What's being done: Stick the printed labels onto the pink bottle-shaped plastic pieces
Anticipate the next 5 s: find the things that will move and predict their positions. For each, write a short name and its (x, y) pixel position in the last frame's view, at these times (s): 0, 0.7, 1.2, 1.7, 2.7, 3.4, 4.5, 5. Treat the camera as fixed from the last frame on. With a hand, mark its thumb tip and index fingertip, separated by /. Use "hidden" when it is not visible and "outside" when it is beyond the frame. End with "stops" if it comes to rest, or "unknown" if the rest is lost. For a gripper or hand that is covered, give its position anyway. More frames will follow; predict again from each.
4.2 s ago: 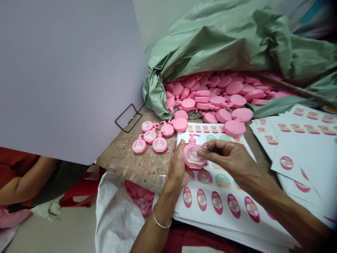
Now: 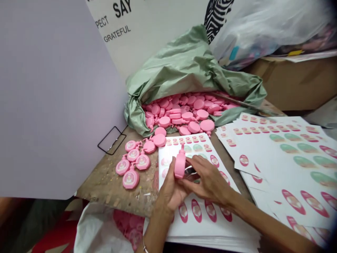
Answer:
pink plastic bottle piece: (180, 164) (170, 164) (170, 163) (173, 165) (175, 166) (174, 165) (133, 176) (139, 176)
pink plastic bottle piece: (159, 140) (159, 140) (159, 140) (159, 140) (159, 140) (159, 140) (163, 143) (159, 164)
small black blade tool: (191, 171) (189, 156) (187, 157) (191, 158) (191, 161) (189, 160) (171, 142) (190, 156)
round pink printed label: hidden hidden (177, 158) (173, 161) (173, 164) (174, 165) hidden (139, 175)
left hand: (177, 156)/(190, 156) (171, 157)/(171, 156) (172, 158)/(170, 156) (162, 154)/(171, 152) (162, 154)/(174, 151) (172, 157)/(174, 154) (146, 158)/(146, 151) (158, 156)/(161, 156)
right hand: (183, 174)/(184, 161) (186, 155)/(187, 156) (183, 157)/(187, 157) (180, 156)/(179, 155) (182, 161)/(179, 158) (181, 161)/(180, 156) (159, 149)/(164, 139) (189, 155)/(190, 156)

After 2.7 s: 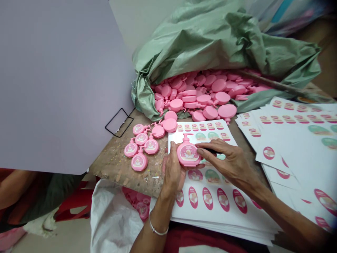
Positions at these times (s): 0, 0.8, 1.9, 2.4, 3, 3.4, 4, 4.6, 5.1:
pink plastic bottle piece: (188, 154) (187, 154) (141, 160) (147, 161) stops
pink plastic bottle piece: (170, 125) (170, 125) (174, 129) (169, 151) (170, 155) (176, 160) (181, 162) (180, 162) (182, 163)
small black blade tool: (210, 150) (208, 150) (184, 128) (205, 145) (202, 153) (202, 153) (205, 156) (204, 158) (204, 159)
round pink printed label: (189, 153) (189, 154) hidden (147, 160) stops
round pink printed label: (193, 160) (193, 160) (193, 160) (193, 160) (193, 160) (193, 160) (193, 160) (193, 159) (184, 161)
left hand: (175, 141)/(188, 138) (187, 145)/(189, 141) (156, 144)/(156, 137) (170, 143)/(172, 143) (169, 146)/(173, 147) (177, 150)/(179, 149) (183, 152)/(185, 152) (181, 152)/(183, 152) (169, 148)/(182, 146)
right hand: (198, 150)/(194, 147) (198, 151)/(195, 145) (170, 135)/(175, 125) (204, 143)/(205, 145) (198, 151)/(198, 150) (200, 153)/(201, 153) (199, 156)/(203, 157) (194, 158)/(202, 159) (191, 160)/(188, 148)

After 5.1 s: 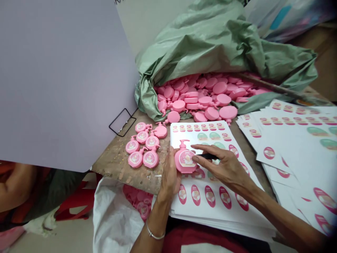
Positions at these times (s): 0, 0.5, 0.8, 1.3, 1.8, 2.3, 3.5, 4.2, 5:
pink plastic bottle piece: (185, 160) (186, 160) (187, 160) (187, 160) (187, 160) (188, 160) (188, 158) (194, 164) (190, 159)
small black blade tool: (206, 156) (207, 158) (207, 158) (207, 158) (208, 158) (219, 142) (206, 157) (211, 147) (207, 157)
round pink printed label: (187, 159) (187, 160) (187, 160) (187, 160) (188, 160) (189, 159) (190, 158) (194, 164) (191, 159)
left hand: (173, 146)/(184, 145) (173, 145)/(184, 142) (173, 145)/(185, 144) (172, 145)/(186, 145) (172, 145)/(185, 142) (194, 163)/(191, 151) (187, 150)/(190, 149) (207, 174)/(193, 152) (206, 168)/(189, 148)
right hand: (194, 157)/(191, 146) (194, 158)/(191, 151) (194, 158)/(191, 151) (194, 158)/(192, 150) (195, 158)/(193, 151) (203, 147)/(205, 134) (202, 155)/(201, 156) (202, 152)/(200, 147) (203, 158)/(199, 156)

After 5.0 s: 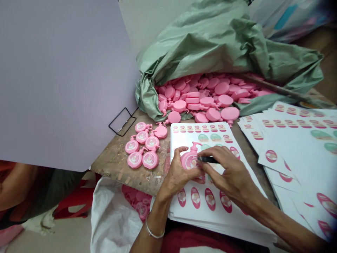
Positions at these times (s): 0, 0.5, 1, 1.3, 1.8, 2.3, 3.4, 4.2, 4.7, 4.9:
pink plastic bottle piece: (135, 160) (135, 160) (135, 160) (135, 160) (135, 160) (135, 160) (135, 160) (135, 160) (135, 160) (120, 157)
pink plastic bottle piece: (150, 160) (150, 160) (150, 160) (150, 160) (150, 160) (150, 160) (150, 160) (150, 160) (136, 154) (130, 152)
pink plastic bottle piece: (191, 161) (194, 162) (194, 162) (197, 152) (200, 164) (196, 158) (199, 159) (191, 165) (149, 153) (146, 151)
small black blade tool: (208, 160) (211, 156) (207, 166) (216, 149) (217, 155) (215, 154) (211, 147) (197, 153) (158, 128) (164, 126)
round pink printed label: (135, 160) (135, 160) (135, 160) (135, 160) (135, 160) (135, 160) (135, 160) (135, 160) (135, 160) (120, 156)
round pink printed label: (191, 162) (195, 162) (194, 163) (201, 150) (199, 162) (197, 158) (199, 158) (191, 162) (149, 152) (146, 151)
left hand: (207, 172)/(190, 150) (208, 172)/(193, 151) (208, 171)/(193, 150) (204, 163)/(196, 150) (210, 172)/(205, 153) (211, 163)/(197, 145) (189, 151)/(199, 150) (182, 157)/(188, 153) (147, 149)/(146, 147) (143, 147)/(139, 143)
right hand: (204, 161)/(201, 159) (208, 156)/(205, 154) (206, 166)/(204, 163) (215, 152)/(211, 140) (214, 160)/(207, 148) (205, 156)/(205, 156) (194, 162)/(205, 132) (184, 159)/(188, 143) (155, 136)/(159, 130) (156, 130)/(163, 130)

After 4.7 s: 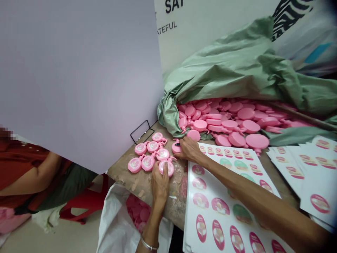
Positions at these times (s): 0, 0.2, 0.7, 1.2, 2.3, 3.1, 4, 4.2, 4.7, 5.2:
pink plastic bottle piece: (148, 163) (140, 166) (133, 162) stops
pink plastic bottle piece: (155, 167) (151, 163) (145, 165) stops
pink plastic bottle piece: (177, 148) (180, 145) (209, 175) (189, 169) (193, 175) (197, 177) (204, 179) stops
small black blade tool: (178, 144) (185, 143) (221, 176) (213, 179) (210, 168) (227, 165) (230, 176) stops
round pink printed label: (148, 162) (140, 166) (133, 161) stops
round pink printed label: (198, 169) (198, 169) (198, 169) (198, 169) (202, 182) (205, 167) (205, 178) stops
left hand: (166, 163)/(163, 161) (163, 161)/(159, 155) (206, 164)/(209, 162) (190, 161)/(186, 157) (196, 169)/(193, 164) (187, 162)/(194, 161) (190, 161)/(206, 163) stops
right hand: (174, 151)/(178, 145) (177, 146)/(183, 147) (206, 182)/(202, 171) (214, 177)/(213, 179) (206, 168)/(210, 169) (215, 164)/(210, 160) (214, 175)/(208, 169) stops

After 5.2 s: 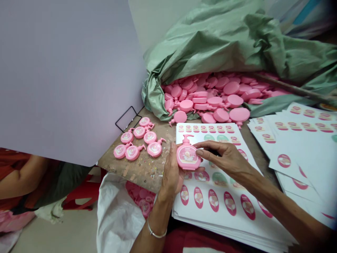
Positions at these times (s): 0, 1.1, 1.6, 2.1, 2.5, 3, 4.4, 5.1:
pink plastic bottle piece: (188, 156) (171, 154) (156, 127) stops
pink plastic bottle piece: (221, 115) (221, 115) (214, 116) (172, 152) (178, 144) (180, 144) (190, 150) (190, 150)
small black blade tool: (210, 150) (222, 121) (223, 124) (212, 151) (195, 155) (196, 156) (210, 147) (210, 147)
round pink printed label: (189, 155) (171, 153) (156, 126) stops
round pink printed label: hidden (185, 159) (185, 159) (185, 159) (185, 159) (185, 159) (191, 149) (191, 149)
left hand: (174, 142)/(188, 141) (177, 151)/(174, 147) (176, 135)/(181, 139) (180, 150)/(176, 145) (182, 138)/(182, 138) (183, 138)/(184, 137) (176, 136)/(192, 138) (176, 136)/(194, 138)
right hand: (195, 151)/(192, 148) (209, 127)/(218, 114) (216, 127)/(217, 120) (209, 150)/(209, 152) (194, 154)/(194, 156) (191, 156)/(195, 157) (201, 147)/(198, 145) (202, 147)/(199, 146)

